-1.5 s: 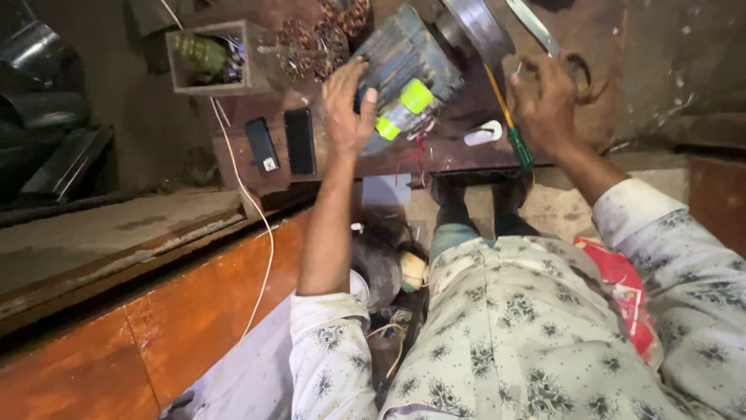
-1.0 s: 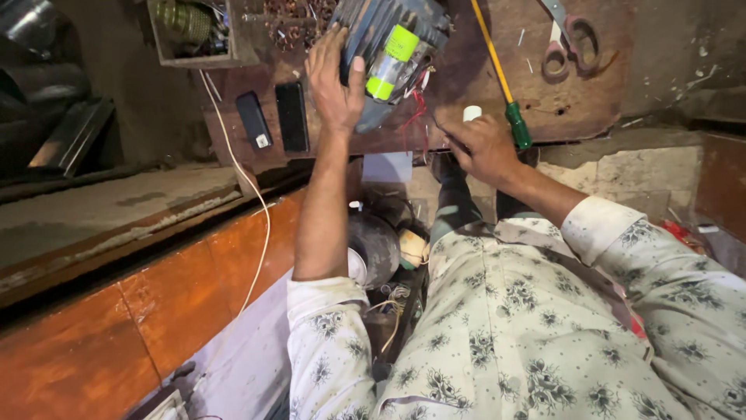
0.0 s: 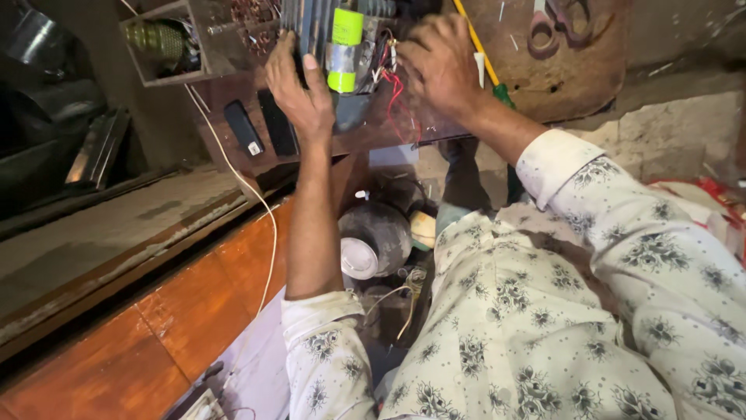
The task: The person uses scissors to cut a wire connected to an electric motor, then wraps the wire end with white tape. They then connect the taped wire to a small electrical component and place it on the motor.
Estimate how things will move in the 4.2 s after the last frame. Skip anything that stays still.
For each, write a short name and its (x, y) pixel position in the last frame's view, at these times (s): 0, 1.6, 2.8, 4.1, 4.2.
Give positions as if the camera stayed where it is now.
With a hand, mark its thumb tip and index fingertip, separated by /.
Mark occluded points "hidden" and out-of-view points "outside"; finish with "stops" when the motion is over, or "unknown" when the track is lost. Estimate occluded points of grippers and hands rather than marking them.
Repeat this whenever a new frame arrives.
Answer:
grey electric motor with pulley: (336, 44) (332, 55) (333, 35) (311, 36) (311, 36)
pink-handled scissors: (545, 12) hidden hidden (464, 116) (460, 111)
left hand: (309, 56)/(290, 32) (320, 54)/(296, 31) (303, 42)/(285, 18) (401, 55)/(401, 41) (400, 55)/(401, 43)
right hand: (402, 62)/(400, 47) (395, 79)/(398, 75) (544, 27)/(546, 26) (430, 163)/(443, 136) (425, 158)/(443, 140)

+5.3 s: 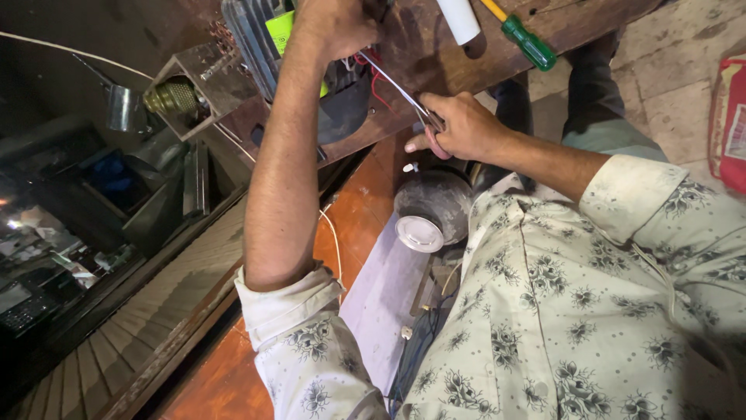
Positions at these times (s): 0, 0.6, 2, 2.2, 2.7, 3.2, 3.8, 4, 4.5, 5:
grey electric motor with pulley: (275, 52) (275, 52) (307, 59) (306, 64) (313, 68) (315, 70) (316, 70) stops
pink-handled scissors: (414, 104) (425, 102) (413, 91) (413, 98) (415, 92) (416, 94) (416, 91) (411, 90) (401, 79) (404, 79)
left hand: (372, 30)/(371, 12) (359, 8)/outside (260, 63)/(247, 41) (257, 65)/(244, 43) (255, 65)/(240, 45) (258, 70)/(238, 48) (260, 70)/(240, 48) (261, 72)/(245, 49) stops
right hand: (410, 147)/(435, 129) (424, 149)/(421, 116) (407, 139)/(408, 87) (409, 146)/(404, 95) (414, 147)/(417, 94) (412, 148)/(415, 94) (411, 142)/(411, 95) (405, 137)/(400, 91) (389, 120)/(385, 71) (394, 124)/(387, 74)

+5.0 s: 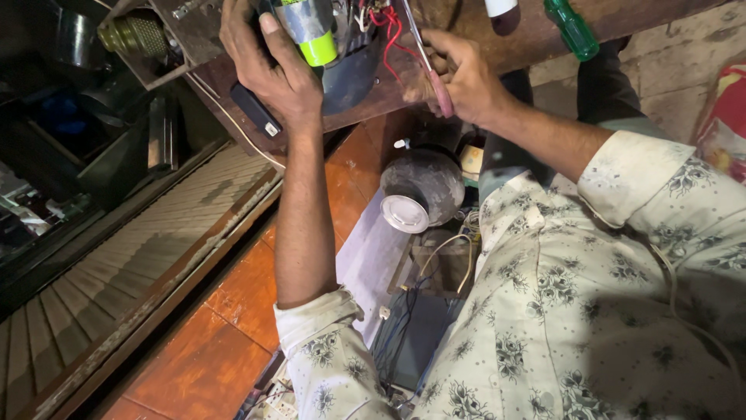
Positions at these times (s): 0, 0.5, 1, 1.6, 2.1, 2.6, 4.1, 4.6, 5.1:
grey electric motor with pulley: (322, 33) (320, 30) (316, 40) (311, 39) (312, 41) (310, 41) (314, 51) (205, 223) (205, 223)
pink-handled scissors: (423, 51) (425, 59) (417, 53) (414, 45) (414, 46) (413, 46) (427, 58) (506, 78) (583, 48)
left hand: (265, 22)/outside (266, 20)/outside (269, 21)/outside (266, 24)/outside (267, 24)/outside (266, 24)/outside (272, 30)/(246, 2) (410, 59)/(410, 45) (426, 13)/(440, 20)
right hand: (408, 101)/(402, 42) (408, 114)/(411, 48) (401, 102)/(403, 51) (395, 87)/(400, 46) (395, 91)/(400, 47) (395, 89)/(399, 45) (410, 107)/(407, 57) (484, 138)/(492, 74) (567, 136)/(601, 76)

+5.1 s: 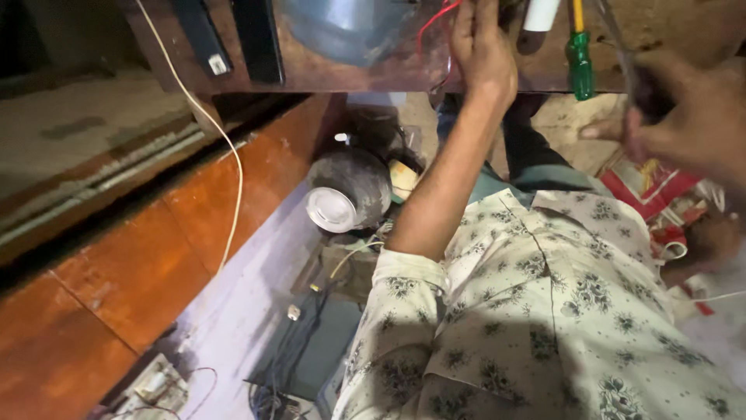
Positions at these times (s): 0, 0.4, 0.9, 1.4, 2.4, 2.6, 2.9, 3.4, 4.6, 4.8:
pink-handled scissors: (626, 70) hidden hidden hidden (639, 9) (601, 92) (568, 149) outside outside outside
white cylindrical capacitor with black lead: (541, 14) (541, 14) outside outside (526, 145) (532, 150) (488, 202) (544, 248) (653, 365) (657, 367)
left hand: (488, 0)/(497, 13) outside (600, 8)/outside (600, 0)/outside (511, 110)/(514, 97) (517, 138)/(513, 128) (519, 165)/(517, 153) (570, 254)/(608, 257) (633, 413)/(653, 401) (635, 415)/(658, 402)
right hand: (593, 141)/(626, 99) (638, 39)/outside (652, 3)/outside (688, 3)/outside (595, 68)/outside (563, 139)/(619, 73) (521, 187)/(589, 153) (599, 273)/(705, 286) (629, 413)/outside (627, 412)/outside

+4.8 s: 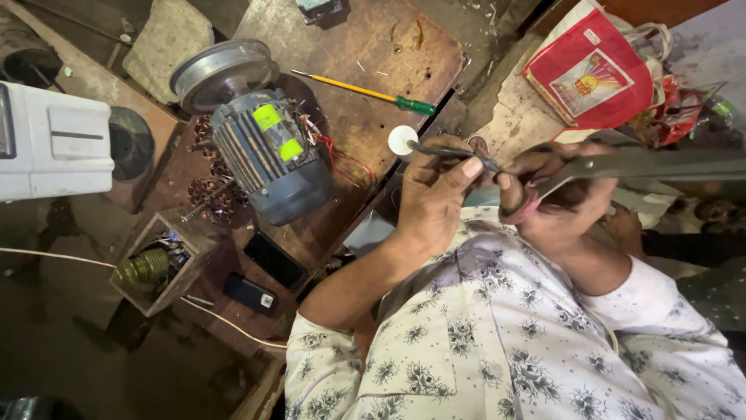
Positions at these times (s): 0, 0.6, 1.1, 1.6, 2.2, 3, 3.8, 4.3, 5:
pink-handled scissors: (577, 169) (547, 179) (523, 175) (516, 178) (515, 183) (508, 183) (508, 183) (558, 171) (562, 158)
white cylindrical capacitor with black lead: (403, 141) (381, 145) (392, 146) (396, 147) (397, 147) (391, 150) (391, 153) (407, 143) (415, 145)
left hand: (469, 167)/(463, 151) (469, 166)/(455, 148) (477, 174)/(460, 154) (473, 176)/(458, 157) (465, 183)/(461, 162) (465, 178)/(453, 159) (461, 182)/(455, 163) (469, 168)/(466, 159) (470, 174)/(471, 166)
right hand: (503, 176)/(569, 147) (538, 215)/(559, 162) (528, 214)/(544, 152) (525, 217)/(534, 151) (520, 222)/(532, 156) (519, 219)/(525, 158) (517, 220)/(523, 160) (503, 214)/(536, 169) (509, 180)/(535, 147)

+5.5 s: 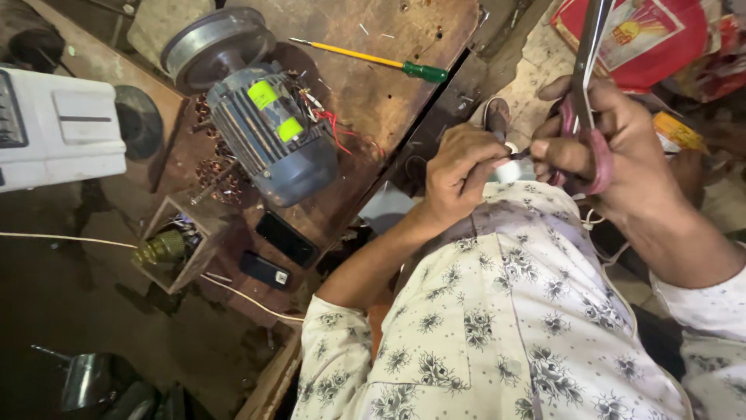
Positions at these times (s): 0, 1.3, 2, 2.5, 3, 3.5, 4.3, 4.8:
pink-handled scissors: (580, 93) (562, 92) (514, 155) (525, 143) (515, 143) (508, 148) (499, 170) (491, 177)
white cylindrical capacitor with black lead: (508, 169) (462, 157) hidden hidden hidden hidden hidden hidden
left hand: (508, 155)/(507, 145) (479, 146)/(475, 137) (471, 154)/(476, 143) (470, 146)/(459, 136) (474, 152)/(469, 138) (474, 157)/(473, 142) (450, 167)/(471, 151) (453, 175)/(474, 156)
right hand: (540, 149)/(551, 109) (509, 144)/(529, 96) (524, 190)/(522, 129) (517, 179)/(529, 130) (521, 177)/(527, 120) (516, 180)/(520, 125) (497, 214)/(500, 149) (496, 230)/(493, 158)

